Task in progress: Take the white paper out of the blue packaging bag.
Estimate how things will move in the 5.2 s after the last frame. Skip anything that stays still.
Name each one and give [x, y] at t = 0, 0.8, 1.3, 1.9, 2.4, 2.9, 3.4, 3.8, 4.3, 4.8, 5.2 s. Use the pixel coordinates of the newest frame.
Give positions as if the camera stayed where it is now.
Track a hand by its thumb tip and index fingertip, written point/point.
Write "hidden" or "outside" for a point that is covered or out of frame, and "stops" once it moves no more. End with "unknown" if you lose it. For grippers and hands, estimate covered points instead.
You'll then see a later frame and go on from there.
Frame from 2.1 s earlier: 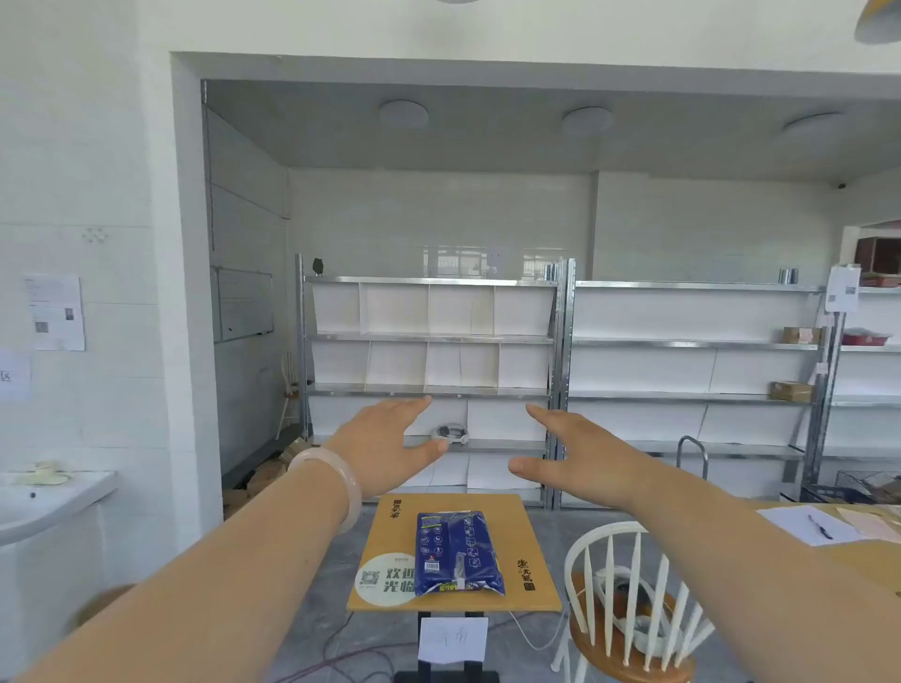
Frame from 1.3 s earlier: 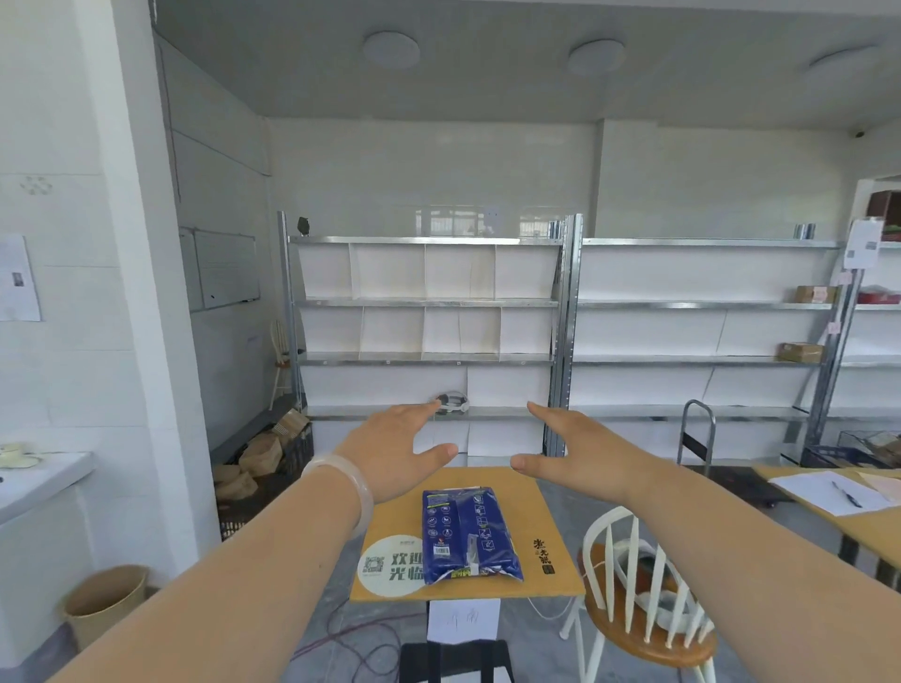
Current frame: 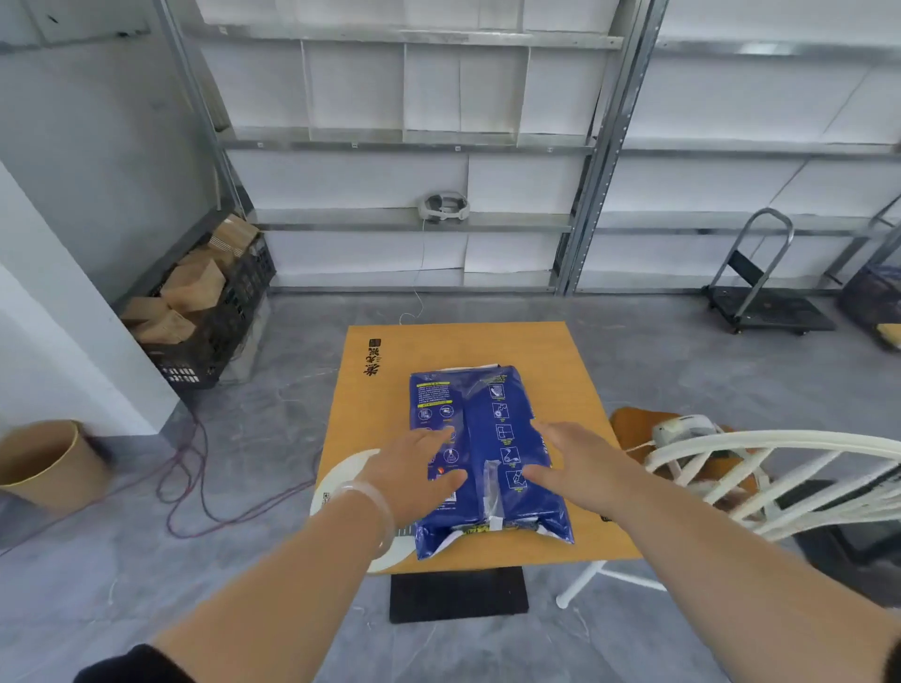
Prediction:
blue paper packaging bag: [481, 451] [474, 442] [477, 442] [481, 445] [479, 445] [481, 432] stops
left hand: [464, 468]/[451, 422] [476, 498]/[473, 451] [477, 500]/[473, 455] [475, 502]/[470, 452] [472, 520]/[480, 473] [454, 456]/[434, 481] [442, 492]/[443, 472] [461, 495]/[467, 447] [467, 495]/[463, 448] [448, 502]/[430, 464] [444, 495]/[421, 493]
right hand: [520, 466]/[531, 414] [491, 467]/[488, 450] [508, 536]/[495, 523] [493, 555]/[480, 546] [493, 509]/[484, 464] [545, 442]/[550, 449] [546, 483]/[521, 454] [521, 483]/[519, 446] [515, 517]/[504, 465] [533, 503]/[543, 461] [532, 493]/[551, 502]

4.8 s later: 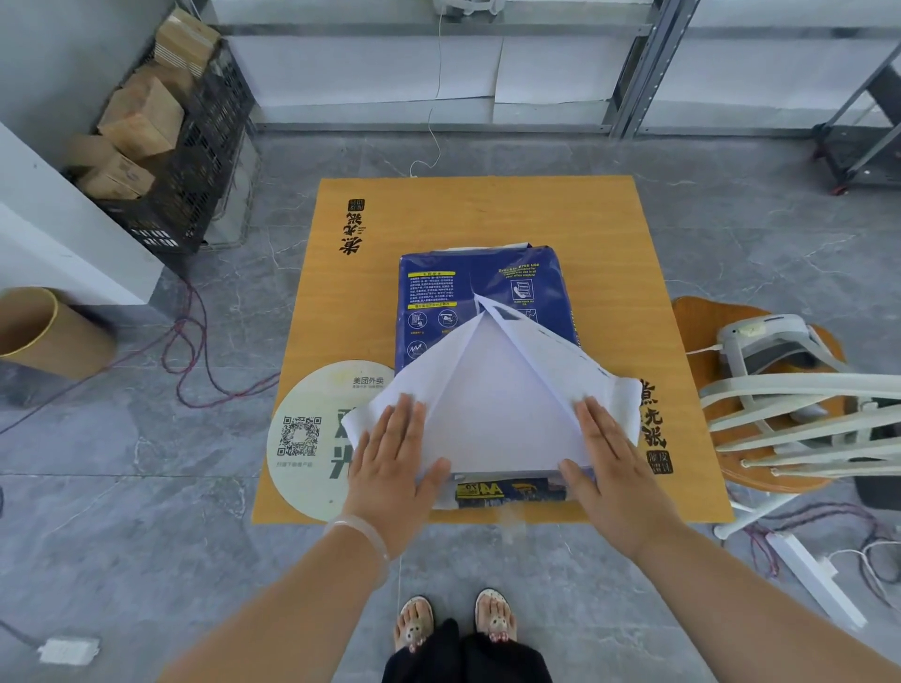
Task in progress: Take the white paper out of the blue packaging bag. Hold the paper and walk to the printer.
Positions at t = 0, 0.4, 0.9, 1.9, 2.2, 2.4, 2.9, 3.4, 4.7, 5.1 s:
blue paper packaging bag: [487, 355] [490, 357] [498, 380] [498, 380] [498, 380] [498, 380] [498, 380] [498, 380] [498, 380] hidden
stack of white paper: [496, 406] [496, 405] [495, 411] [497, 420] [498, 432] [499, 431] [504, 484] outside hidden hidden
left hand: [439, 458]/[419, 394] [436, 438]/[407, 431] [446, 462]/[395, 444] [431, 469]/[408, 476] [422, 473]/[419, 498] [414, 477]/[419, 510] [410, 542]/[416, 560] outside unknown
right hand: [561, 458]/[582, 396] [561, 442]/[587, 454] [544, 449]/[594, 441] [569, 467]/[589, 471] [575, 463]/[583, 474] [586, 467]/[581, 482] [610, 540]/[601, 551] outside unknown

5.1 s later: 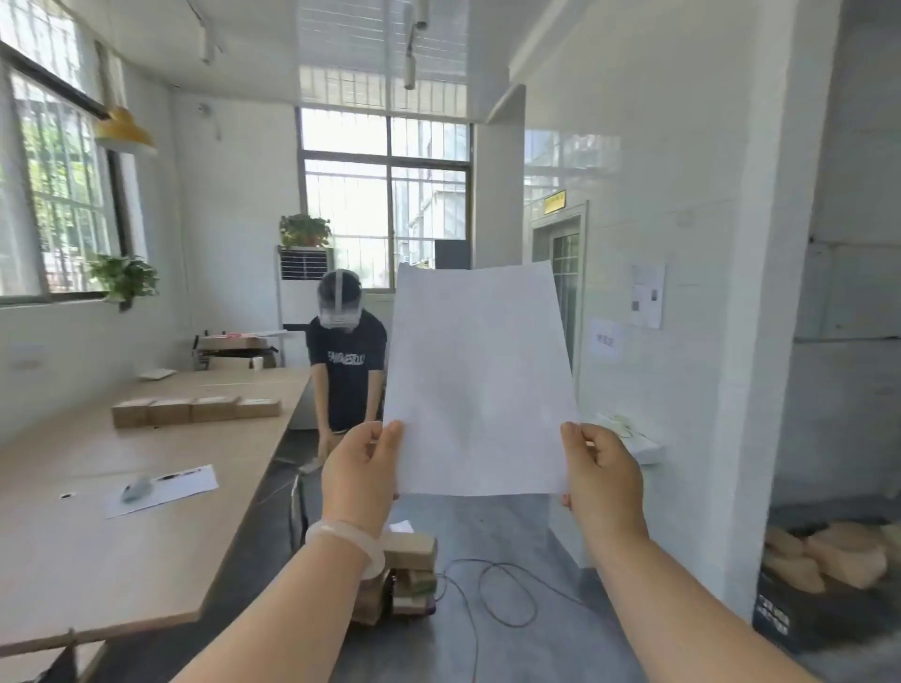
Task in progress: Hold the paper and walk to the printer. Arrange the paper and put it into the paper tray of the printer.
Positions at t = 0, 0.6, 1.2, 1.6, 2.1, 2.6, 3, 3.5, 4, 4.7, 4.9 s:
stack of white paper: [479, 379] [2, 408] outside hidden hidden outside outside outside outside hidden hidden
left hand: [394, 419]/[403, 435] outside unknown
right hand: [568, 424]/[557, 434] [158, 420]/[150, 435] outside outside outside outside outside outside outside outside outside

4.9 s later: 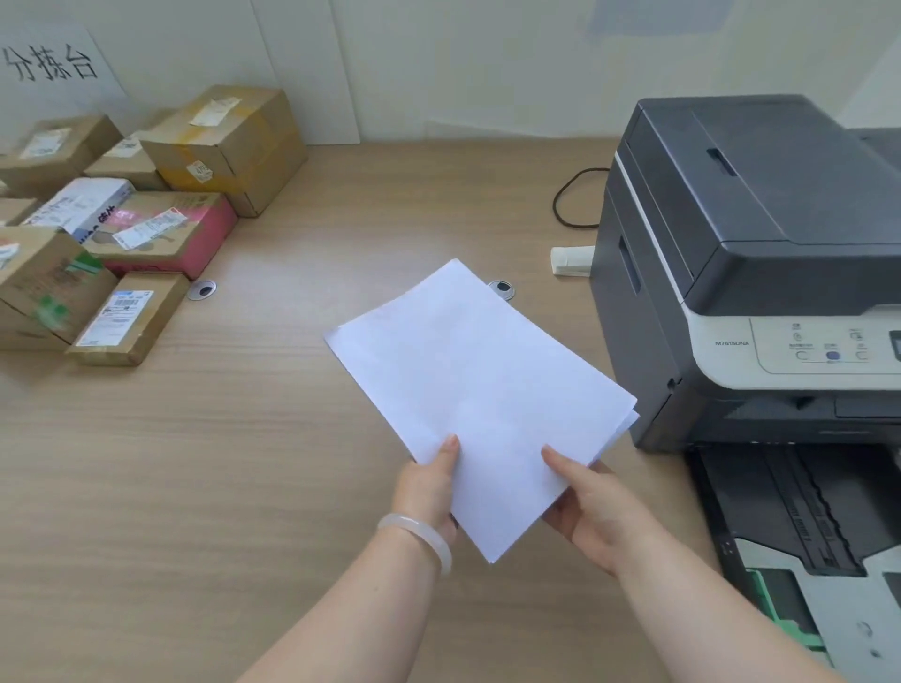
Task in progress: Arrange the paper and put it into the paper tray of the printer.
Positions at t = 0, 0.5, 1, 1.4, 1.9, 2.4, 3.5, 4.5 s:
stack of white paper: [481, 397] [511, 460] [508, 429] [505, 427] [480, 422] [513, 436] [574, 572] outside
left hand: [459, 437]/[464, 436] [403, 450]/[410, 434] [431, 458]/[431, 465] [415, 434]/[410, 446] [425, 468]/[428, 464] [460, 443]/[463, 429] [477, 530]/[490, 543] [790, 588]/[823, 621]
right hand: [540, 449]/[530, 434] [586, 483]/[578, 462] [580, 455]/[571, 460] [591, 430]/[588, 423] [523, 447]/[514, 440] [572, 440]/[558, 433] [674, 529]/[659, 554] outside

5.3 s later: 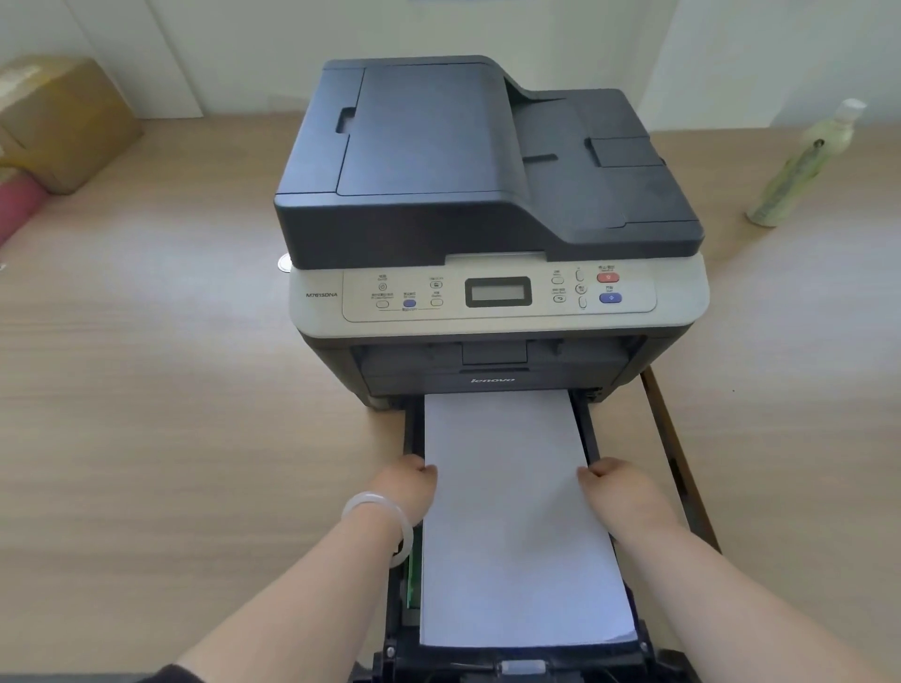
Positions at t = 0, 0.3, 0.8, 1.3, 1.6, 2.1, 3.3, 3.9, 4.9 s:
stack of white paper: [512, 510] [508, 503] [506, 501] [503, 503] [503, 503] [503, 503] [503, 503] [503, 503] [494, 404]
black printer paper tray: [514, 542] [514, 542] [514, 542] [514, 542] [514, 542] [509, 536] [507, 533] [507, 529] [497, 430]
left hand: [425, 464]/[420, 484] [427, 454]/[415, 473] [421, 470]/[414, 447] [416, 524]/[402, 508] [420, 537]/[400, 545] [421, 530]/[406, 532] [428, 536]/[403, 561] outside/[455, 575] [443, 444]/[440, 373]
right hand: [585, 463]/[581, 472] [571, 455]/[575, 461] [583, 475]/[584, 455] [592, 525]/[600, 505] [592, 538]/[609, 546] [588, 530]/[604, 540] [585, 542]/[607, 531] outside/[575, 589] [565, 447]/[548, 372]

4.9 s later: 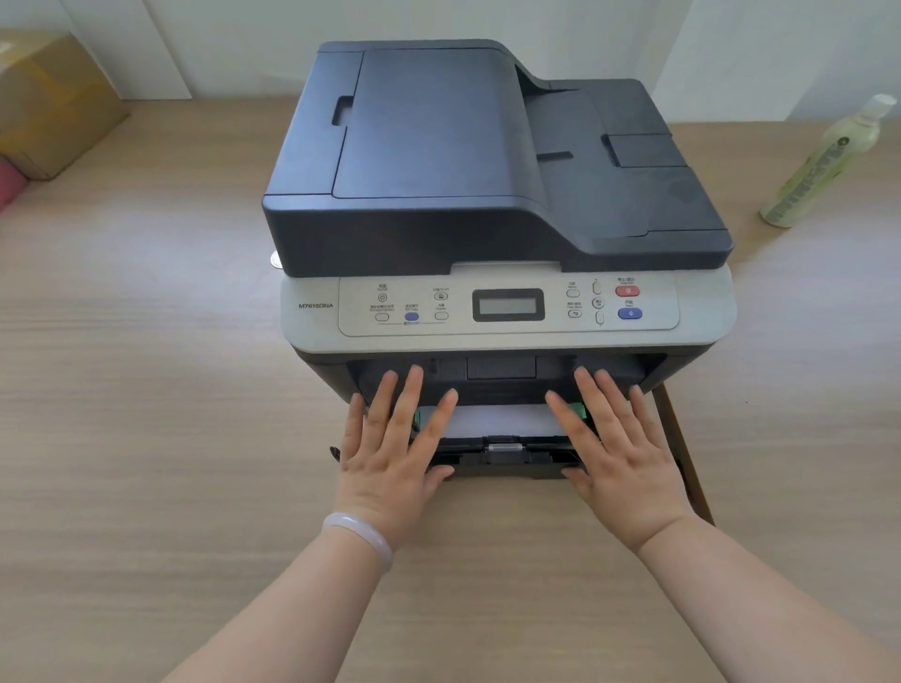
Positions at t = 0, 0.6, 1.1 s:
black printer paper tray: [503, 445] [498, 407] [498, 411]
left hand: [446, 461]/[444, 388] [443, 406]/[444, 367] [441, 410]/[445, 361]
right hand: [574, 464]/[559, 388] [564, 404]/[553, 369] [567, 418]/[555, 366]

